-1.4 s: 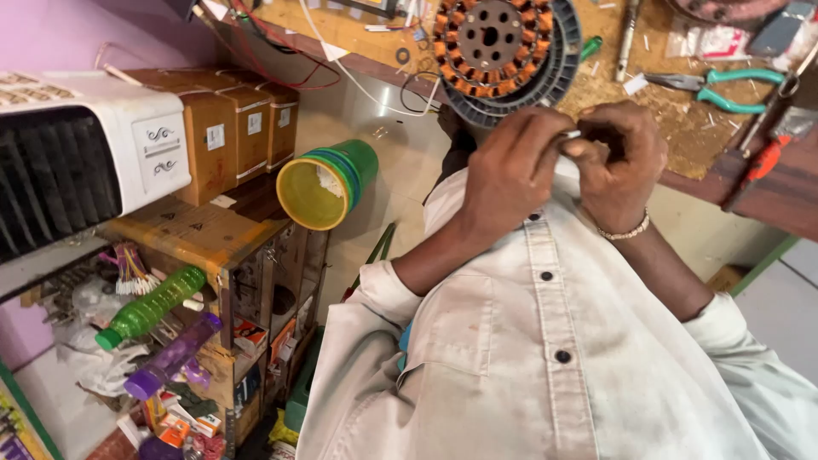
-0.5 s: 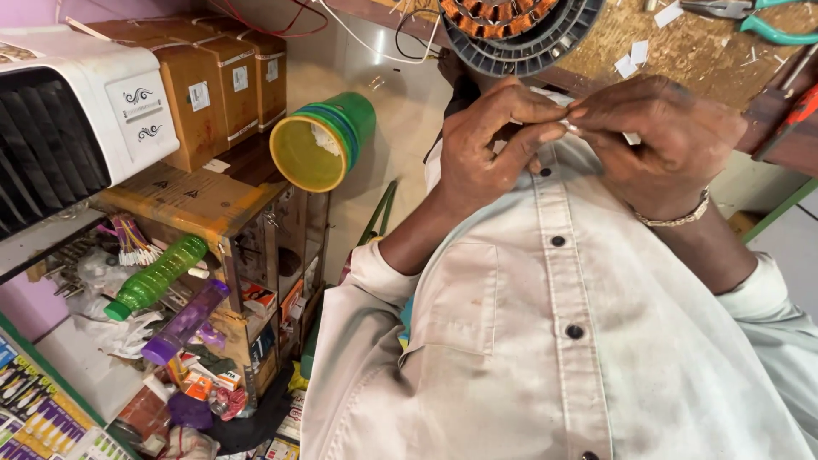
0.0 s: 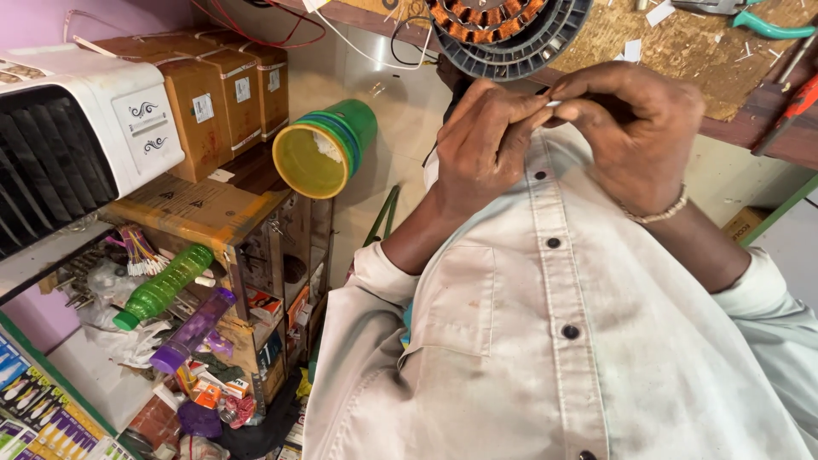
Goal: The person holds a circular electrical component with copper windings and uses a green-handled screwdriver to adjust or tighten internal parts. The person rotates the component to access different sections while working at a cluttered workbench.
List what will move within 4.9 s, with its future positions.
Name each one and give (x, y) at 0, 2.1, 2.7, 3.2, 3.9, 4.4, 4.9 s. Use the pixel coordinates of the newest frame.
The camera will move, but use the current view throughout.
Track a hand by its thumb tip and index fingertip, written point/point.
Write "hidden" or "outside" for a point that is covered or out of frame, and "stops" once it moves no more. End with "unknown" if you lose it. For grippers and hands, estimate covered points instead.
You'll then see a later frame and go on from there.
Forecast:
small white insulation paper piece: (552, 105) (531, 98) (636, 42) (651, 5) outside (578, 24) (532, 80)
long steel scissors: hidden hidden outside (646, 78) (641, 65) (806, 45) (800, 48)
left hand: (547, 104)/(537, 98) (527, 88)/(529, 78) (631, 33)/(633, 26) outside outside (561, 25)/(577, 8) (531, 74)/(528, 14)
right hand: (556, 97)/(567, 91) (798, 61)/outside (734, 153)/(761, 135) (584, 189)/(576, 136) (576, 157)/(573, 127) (753, 95)/(791, 80) (698, 67)/(704, 31)

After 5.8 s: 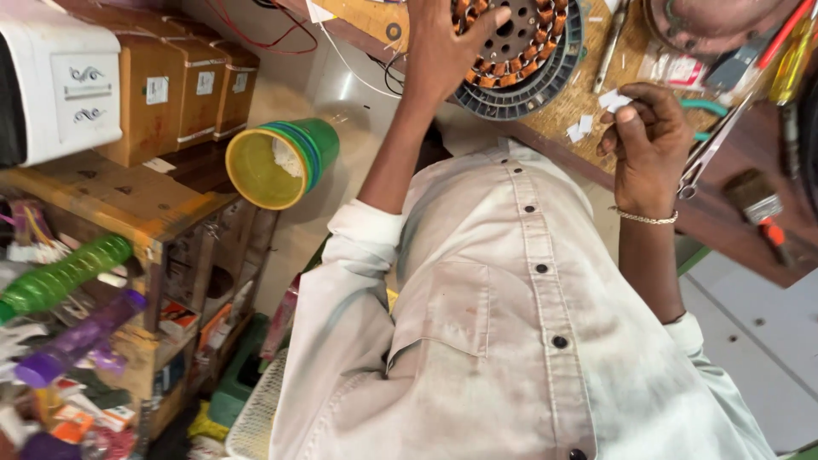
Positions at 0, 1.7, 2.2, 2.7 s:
circular stator with copper windings: (507, 26) (507, 38) (535, 53) (512, 41)
small white insulation paper piece: (619, 103) (531, 60) (621, 26) (585, 51)
left hand: (508, 16)/outside (523, 43)/(505, 27) (524, 44)/outside (503, 24)/outside
right hand: (621, 103)/(625, 89) (543, 57)/(552, 60) (628, 13)/(626, 16) (593, 47)/(596, 45)

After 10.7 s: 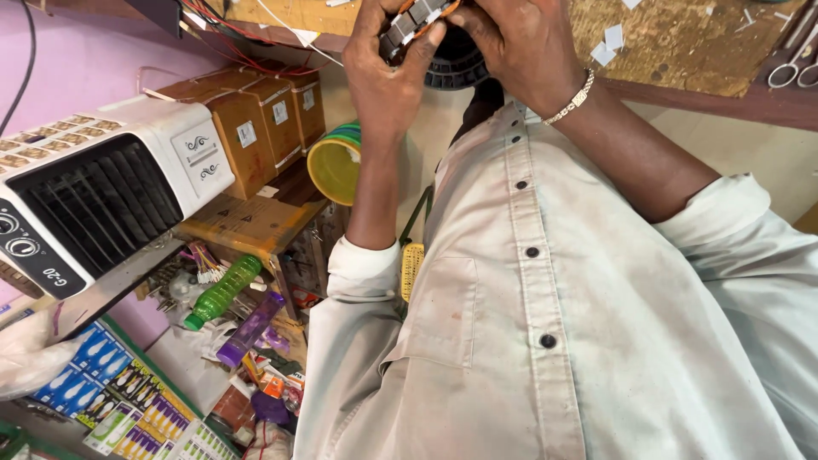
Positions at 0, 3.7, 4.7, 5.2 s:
circular stator with copper windings: (419, 20) (455, 45) (474, 64) (466, 72)
left hand: (440, 29)/(420, 9) (444, 29)/outside (482, 87)/(443, 89) (480, 83)/(448, 60)
right hand: (460, 18)/(463, 1) (495, 17)/outside unknown

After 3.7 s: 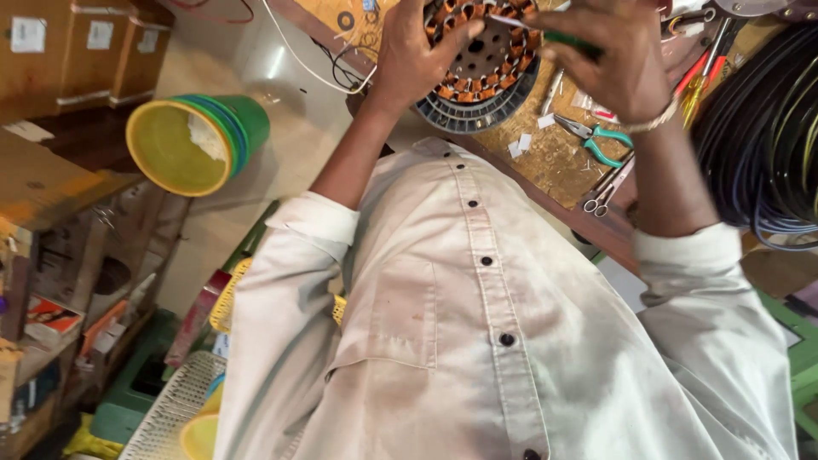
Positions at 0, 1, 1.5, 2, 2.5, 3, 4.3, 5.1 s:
circular stator with copper windings: (481, 46) (515, 65) (505, 70) (520, 39) (512, 53) (512, 59) (521, 54) (523, 55)
green-handled screwdriver: (562, 40) hidden hidden (603, 70) (656, 94) (661, 90) (613, 111) (592, 90)
left hand: (476, 27)/outside (499, 91)/(495, 72) (505, 86)/(502, 50) (523, 74)/(513, 13) (508, 81)/(510, 33) (528, 82)/(515, 40) (527, 82)/(527, 33) (522, 81)/(521, 35)

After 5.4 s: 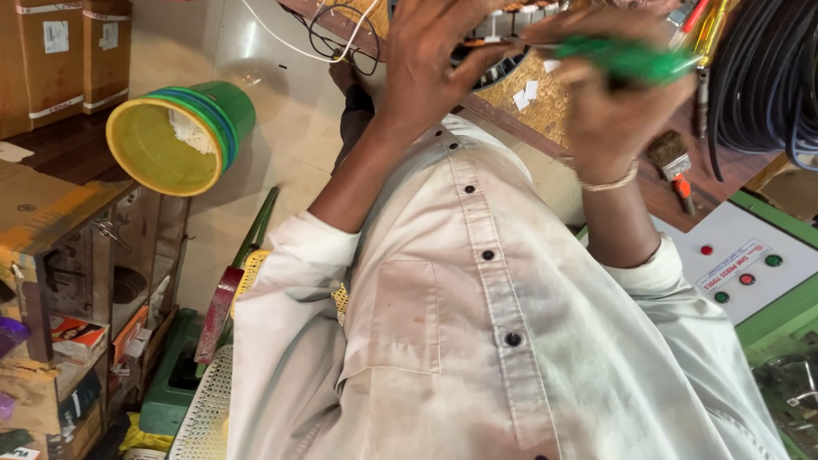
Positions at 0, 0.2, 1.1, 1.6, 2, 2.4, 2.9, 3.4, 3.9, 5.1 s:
circular stator with copper windings: (509, 19) (502, 45) (490, 7) (496, 19) (505, 19) (503, 24) (504, 27) (501, 40) stops
green-handled screwdriver: (607, 55) (695, 39) (709, 59) (642, 49) (610, 61) (572, 107) (614, 74) (644, 69) (634, 69) (639, 59)
left hand: (509, 53)/(505, 1) (508, 74)/(505, 25) (485, 37)/outside (489, 48)/outside (500, 52)/outside (498, 47)/(503, 1) (501, 52)/(504, 3) (516, 74)/(506, 26) (518, 66)/(504, 25) (531, 71)/(500, 4)
right hand: (568, 65)/(583, 24) (656, 78)/(648, 9) (695, 69)/(689, 29) (607, 72)/(616, 20) (561, 60)/(582, 37) (522, 76)/(537, 54) (567, 74)/(576, 46) (611, 74)/(616, 42) (589, 68)/(605, 38) (592, 59)/(611, 24)

